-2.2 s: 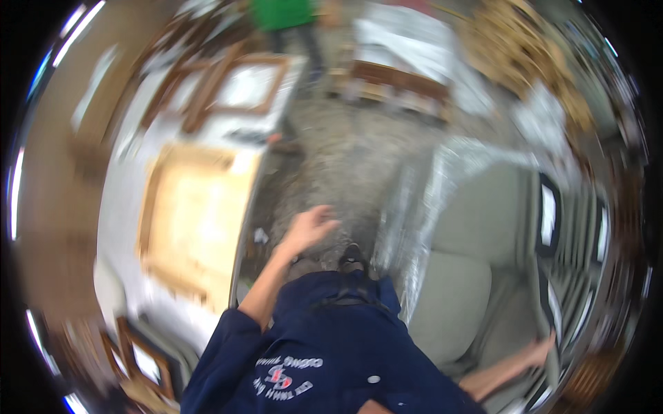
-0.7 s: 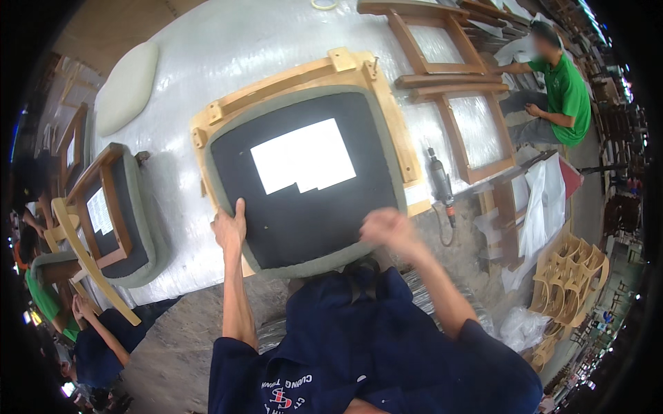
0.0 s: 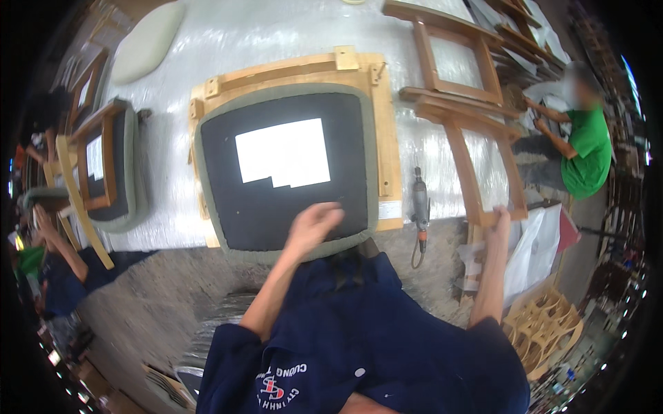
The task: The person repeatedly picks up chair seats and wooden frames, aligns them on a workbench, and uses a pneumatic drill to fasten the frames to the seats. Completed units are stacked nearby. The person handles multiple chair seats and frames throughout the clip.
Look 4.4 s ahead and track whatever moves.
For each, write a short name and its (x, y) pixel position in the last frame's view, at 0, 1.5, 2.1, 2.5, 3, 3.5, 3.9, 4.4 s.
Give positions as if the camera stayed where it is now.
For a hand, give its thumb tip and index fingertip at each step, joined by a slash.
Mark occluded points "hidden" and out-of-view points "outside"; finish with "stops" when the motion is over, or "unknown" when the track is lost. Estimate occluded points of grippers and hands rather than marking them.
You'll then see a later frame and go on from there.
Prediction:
green padded chair seat: (287, 171) (287, 171) (287, 171) (287, 171) (287, 171) (287, 171) (287, 171) (289, 154)
brown wooden seat frame: (480, 164) (302, 161) (293, 160) (292, 162) (285, 160) (284, 154) (281, 147) (281, 147)
left hand: (340, 214)/(337, 207) (246, 171)/(228, 160) (244, 160)/(235, 159) (245, 167)/(237, 165) (242, 164)/(234, 161) (245, 160)/(236, 155) (246, 248)/(256, 259) (252, 225)/(260, 244)
right hand: (498, 205)/(497, 208) (358, 106)/(362, 113) (348, 110)/(352, 110) (343, 129)/(356, 107) (341, 134)/(357, 111) (341, 132)/(358, 112) (377, 243)/(370, 249) (351, 216)/(350, 239)

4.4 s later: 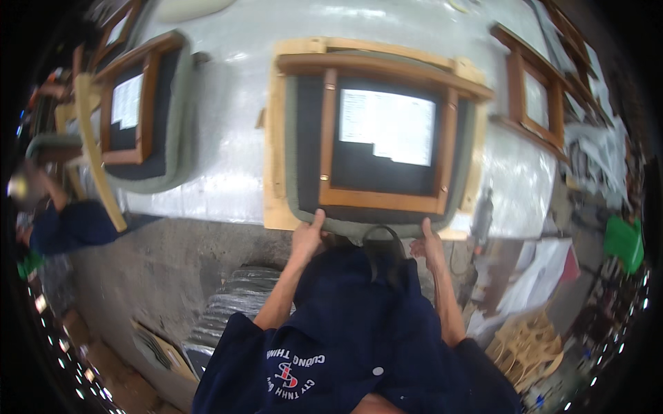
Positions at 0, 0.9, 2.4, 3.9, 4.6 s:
brown wooden seat frame: (386, 135) (386, 135) (382, 128) (377, 119) (381, 124)
pneumatic drill with hose: (483, 219) (524, 184) (377, 56) (358, 176) (355, 204)
left hand: (322, 210)/(322, 229) (353, 208)/(360, 218) (380, 196)/(377, 182) (379, 189)/(378, 180) (385, 196)/(380, 185)
right hand: (425, 218)/(414, 239) (528, 175)/(534, 170) (345, 54)/(358, 42) (341, 159)/(345, 142) (342, 178)/(346, 164)

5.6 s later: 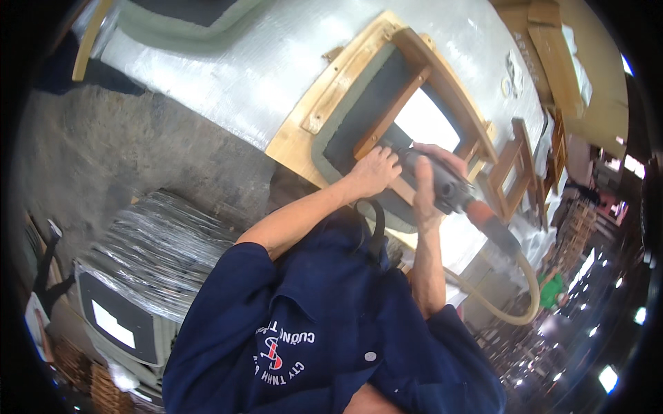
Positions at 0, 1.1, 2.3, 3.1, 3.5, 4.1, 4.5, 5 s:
green padded chair seat: (402, 132) (402, 132) (402, 132) (398, 137) (400, 136) (418, 155) (492, 108) outside
brown wooden seat frame: (423, 126) (404, 129) (398, 126) (402, 126) (401, 126) (441, 116) hidden hidden
pneumatic drill with hose: (445, 186) (464, 228) (497, 139) (495, 144) stops
left hand: (388, 175)/(389, 170) (394, 194)/(405, 185) (390, 190)/(403, 184) (381, 164)/(363, 176) (385, 157)/(369, 174) (325, 163)/(318, 137) (355, 129)/(404, 113) (126, 21)/outside
right hand: (421, 157)/(434, 148) (463, 211)/(470, 208) (501, 144)/(500, 147) (462, 206)/(452, 198) (443, 206)/(459, 188) (494, 205)/(496, 191) (541, 216)/(544, 204) (549, 82)/(549, 85)

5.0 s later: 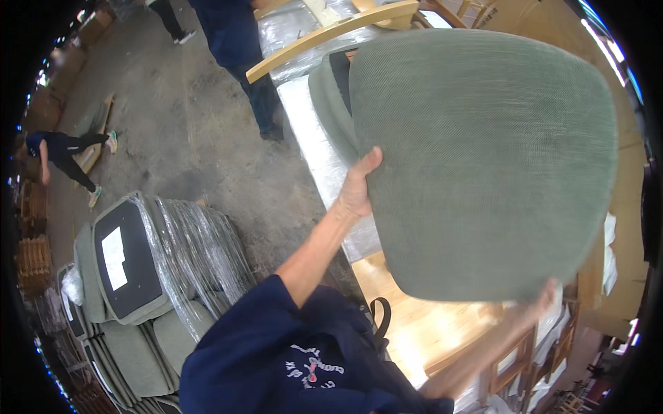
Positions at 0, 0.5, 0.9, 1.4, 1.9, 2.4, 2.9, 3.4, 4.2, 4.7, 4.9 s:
green padded chair seat: (482, 166) (401, 90) (401, 87) (401, 87) hidden hidden hidden hidden hidden hidden hidden
green padded chair seat: hidden hidden hidden outside outside outside outside outside (399, 386) (415, 324) (422, 320)
left hand: (377, 145)/(397, 144) (340, 55)/(337, 76) (328, 59)/(336, 66) (423, 96)/(410, 96) (496, 169)/(486, 153) (529, 242)/(529, 226) (361, 410)/(352, 396) outside (410, 392)/(420, 378) (470, 316)/(478, 302) (454, 300)/(462, 288)
right hand: (551, 283)/(553, 285) (482, 102)/(502, 115) (421, 208)/(439, 207) (339, 383)/(326, 382) (247, 391)/(240, 377) (239, 413)/(238, 407) (292, 392)/(292, 380) (284, 409)/(267, 402) (338, 403)/(328, 406) (370, 364)/(364, 354) (383, 362)/(372, 352)

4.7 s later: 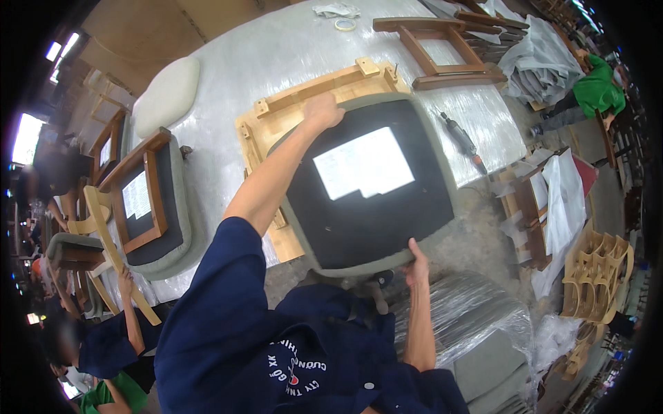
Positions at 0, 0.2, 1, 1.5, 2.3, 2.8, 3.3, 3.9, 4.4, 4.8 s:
green padded chair seat: (363, 184) (355, 178) (349, 170) (340, 172) (344, 166) (344, 166) (344, 166) (344, 166) (352, 176) (351, 170)
brown wooden seat frame: (437, 46) (437, 46) (437, 46) (437, 46) (410, 116) (367, 153) (366, 159) (358, 165) (357, 173) (357, 166)
left hand: (350, 114)/(336, 104) (324, 142)/(314, 130) (308, 244)/(313, 250) (308, 241)/(298, 253) (371, 104)/(353, 102) (314, 169)/(304, 159) (307, 169)/(295, 164) (300, 167)/(290, 167) (319, 249)/(336, 261) (322, 238)/(336, 255)
right hand: (414, 238)/(405, 242) (407, 227)/(398, 236) (416, 202)/(429, 194) (443, 110)/(427, 98) (479, 148)/(465, 147) (391, 92)/(397, 97) (385, 98)/(391, 104) (381, 108)/(386, 108) (446, 194)/(435, 211) (442, 179)/(432, 200)

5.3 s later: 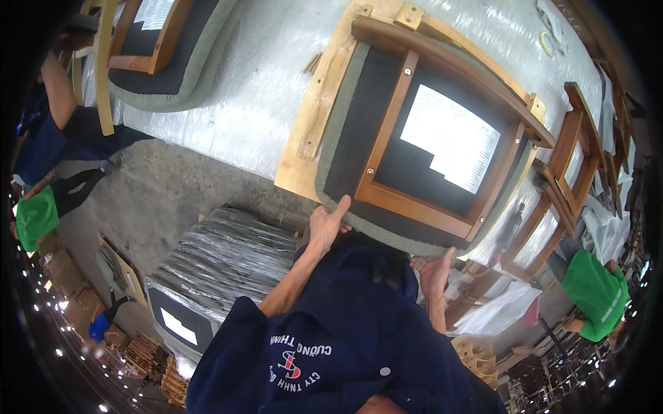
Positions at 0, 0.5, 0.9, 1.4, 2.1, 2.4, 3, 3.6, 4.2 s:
pneumatic drill with hose: (510, 230) (510, 230) (510, 230) (510, 230) (510, 230) (510, 230) (552, 196) (548, 188) (545, 145)
green padded chair seat: (427, 150) (426, 146) (429, 149) (428, 142) (407, 130) (392, 123) (421, 138) stops
brown wooden seat frame: (440, 142) (442, 139) (449, 140) (447, 137) (426, 124) (408, 112) (447, 135) (447, 135) (440, 131)
left hand: (345, 195)/(346, 209) (339, 190)/(338, 199) (344, 203)/(347, 212) (340, 183)/(338, 197) (324, 173)/(323, 186) (311, 168)/(301, 185) (491, 212)/(484, 204) (454, 209)/(446, 204) (421, 204)/(427, 175)
right hand: (451, 247)/(424, 244) (441, 246)/(426, 237) (447, 253)/(426, 251) (435, 239)/(414, 237) (428, 236)/(403, 243) (484, 272)/(474, 263) (561, 224)/(571, 230) (563, 180)/(575, 189) (543, 120)/(559, 117)

